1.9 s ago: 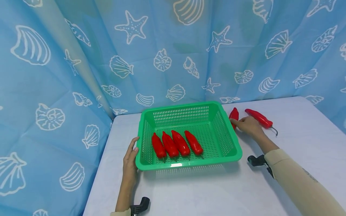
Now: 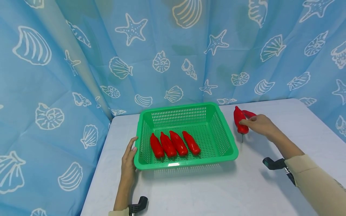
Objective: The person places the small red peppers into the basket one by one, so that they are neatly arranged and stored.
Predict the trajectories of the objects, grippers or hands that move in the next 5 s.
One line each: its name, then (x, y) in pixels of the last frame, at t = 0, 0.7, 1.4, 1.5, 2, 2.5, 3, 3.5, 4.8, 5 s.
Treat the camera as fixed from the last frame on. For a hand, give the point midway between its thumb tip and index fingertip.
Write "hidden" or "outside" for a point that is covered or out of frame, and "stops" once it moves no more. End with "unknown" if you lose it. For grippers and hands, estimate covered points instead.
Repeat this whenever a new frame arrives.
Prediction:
small red pepper: (240, 121) (241, 119) (237, 117) (235, 117) (228, 118) (223, 119) (216, 120) (213, 121) (196, 127) (195, 128)
right hand: (245, 122) (247, 121) (241, 120) (240, 119) (232, 121) (227, 123) (221, 125) (218, 125) (202, 132) (202, 133)

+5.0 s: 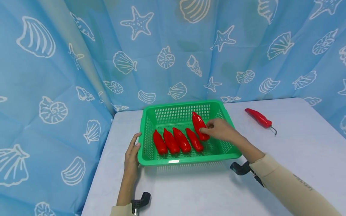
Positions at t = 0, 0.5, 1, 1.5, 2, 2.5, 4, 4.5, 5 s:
small red pepper: (200, 126) (199, 129) (199, 131) (199, 134) (200, 135) stops
right hand: (206, 131) (206, 134) (205, 136) (206, 138) (205, 138) (205, 132) (225, 126) (234, 125) (239, 125)

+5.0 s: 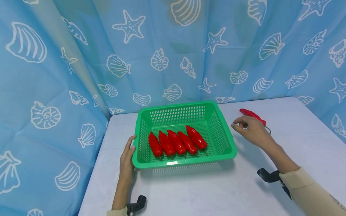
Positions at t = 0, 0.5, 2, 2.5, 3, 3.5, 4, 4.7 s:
right hand: (233, 125) (238, 124) (253, 121) (254, 119) (258, 119) (259, 121) (257, 123) (256, 124)

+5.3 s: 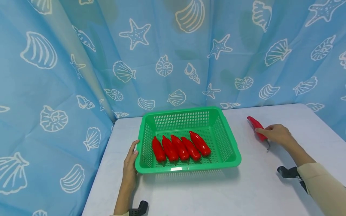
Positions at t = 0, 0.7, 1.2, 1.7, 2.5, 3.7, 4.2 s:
red pepper with curved stem: (257, 128) (255, 126) (252, 126) (249, 125) (244, 125) (229, 126) (223, 126)
right hand: (263, 131) (258, 129) (256, 128) (252, 128) (247, 128) (232, 129) (226, 129)

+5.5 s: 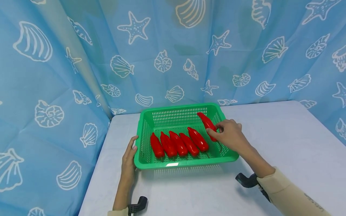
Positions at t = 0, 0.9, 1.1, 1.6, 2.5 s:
red pepper with curved stem: (209, 125) (208, 130) (208, 130) (208, 133) (210, 137)
right hand: (212, 130) (212, 138) (212, 138) (212, 140) (207, 133)

